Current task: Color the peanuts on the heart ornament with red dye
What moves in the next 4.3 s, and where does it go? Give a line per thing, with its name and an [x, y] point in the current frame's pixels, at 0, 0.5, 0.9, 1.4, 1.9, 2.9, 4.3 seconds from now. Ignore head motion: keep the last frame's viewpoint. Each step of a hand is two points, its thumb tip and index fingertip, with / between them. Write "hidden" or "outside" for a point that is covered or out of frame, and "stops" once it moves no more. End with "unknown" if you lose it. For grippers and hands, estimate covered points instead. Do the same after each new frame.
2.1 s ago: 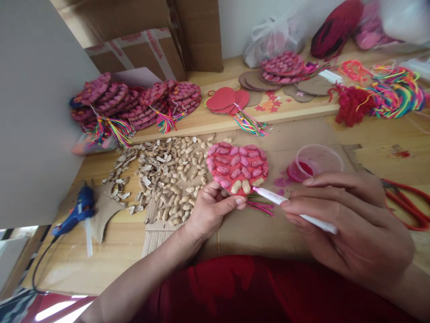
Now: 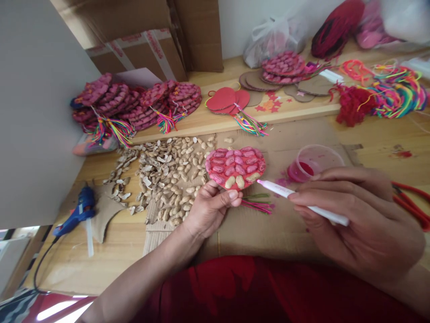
white pen with pink tip: [303, 202] [298, 206] [293, 206] [300, 201] [309, 194] [313, 200] [348, 163]
right hand: [297, 203]/[293, 200] [294, 208]/[288, 204] [291, 208]/[285, 203] [295, 206]/[291, 200] [305, 200]/[301, 192] [305, 203]/[302, 196] [343, 162]/[344, 158]

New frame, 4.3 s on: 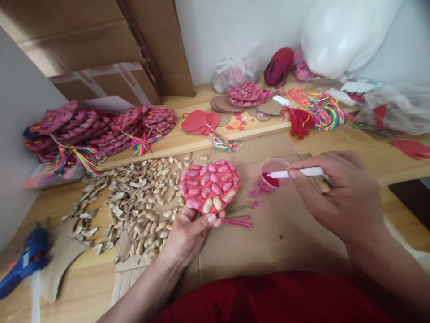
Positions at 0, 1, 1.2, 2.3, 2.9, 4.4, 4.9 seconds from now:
white pen with pink tip: [296, 173] [294, 170] [292, 174] [273, 210] [275, 210] [281, 197] [278, 199]

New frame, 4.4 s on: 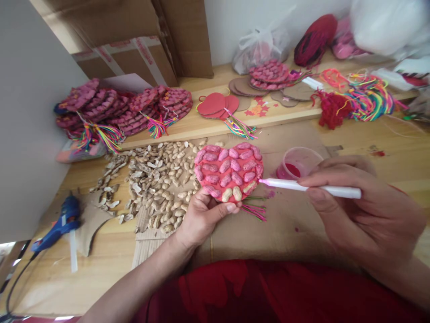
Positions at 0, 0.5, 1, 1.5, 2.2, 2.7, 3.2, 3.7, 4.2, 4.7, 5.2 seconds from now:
white pen with pink tip: [310, 188] [306, 189] [303, 193] [298, 199] [337, 184] [317, 163] [311, 166] [359, 162] [296, 201] [294, 202] [292, 202]
right hand: [305, 192]/[303, 183] [304, 194]/[302, 184] [299, 200]/[297, 193] [295, 201]/[291, 194] [323, 186]/[323, 178] [313, 163]/[314, 159] [309, 163]/[309, 158] [360, 160]/[355, 152] [291, 205]/[289, 199] stops

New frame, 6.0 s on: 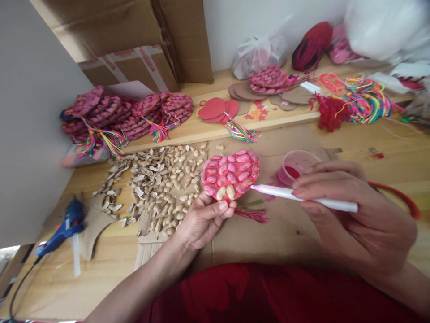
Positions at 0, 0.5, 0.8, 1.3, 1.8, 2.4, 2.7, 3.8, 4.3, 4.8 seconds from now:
white pen with pink tip: [304, 197] [306, 192] [307, 194] [310, 196] [308, 194] [313, 195] [309, 194] [310, 193] [300, 194] [298, 195]
left hand: [231, 205]/[224, 195] [234, 205]/[227, 197] [234, 205]/[228, 197] [234, 205]/[227, 196] [235, 205]/[228, 197] [238, 207]/[231, 200] [239, 208]/[232, 202] [237, 208]/[231, 198] [240, 211]/[240, 207] [240, 211]/[240, 207]
right hand: [301, 200]/[299, 197] [302, 197]/[302, 193] [304, 199]/[304, 194] [306, 199]/[303, 194] [303, 199]/[302, 192] [308, 200]/[306, 191] [306, 199]/[302, 190] [307, 197]/[302, 189] [298, 196]/[295, 190] [292, 198]/[291, 189]

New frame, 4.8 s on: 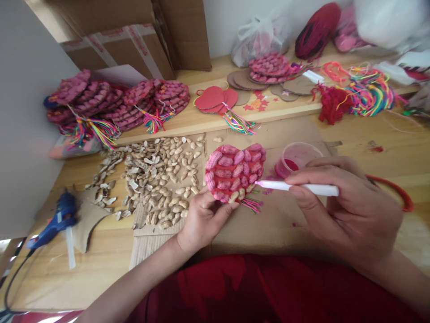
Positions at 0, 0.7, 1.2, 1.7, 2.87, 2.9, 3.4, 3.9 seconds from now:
peanut-covered heart ornament: [234, 171] [236, 171] [236, 170] [234, 169] [236, 169] [235, 169] [231, 167] [225, 167]
white pen with pink tip: [297, 188] [286, 190] [293, 186] [287, 194] [288, 194] [285, 194] [288, 191] [333, 153]
left hand: [237, 204]/[238, 200] [237, 204]/[238, 197] [237, 203]/[238, 196] [236, 203]/[237, 196] [237, 203]/[237, 198] [237, 203]/[237, 197] [237, 202]/[235, 193] [235, 197]/[232, 189]
right hand: [291, 191]/[290, 182] [283, 193]/[282, 186] [288, 190]/[286, 181] [287, 200]/[283, 191] [284, 197]/[281, 190] [283, 198]/[280, 191] [287, 196]/[282, 187] [329, 151]/[331, 149]

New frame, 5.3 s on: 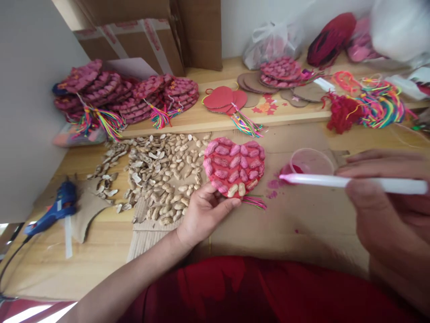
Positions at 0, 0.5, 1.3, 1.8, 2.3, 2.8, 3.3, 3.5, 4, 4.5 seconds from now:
white pen with pink tip: hidden [290, 199] [289, 198] [295, 195] [302, 190] [299, 192] [296, 201] [303, 196] [307, 192] [301, 203]

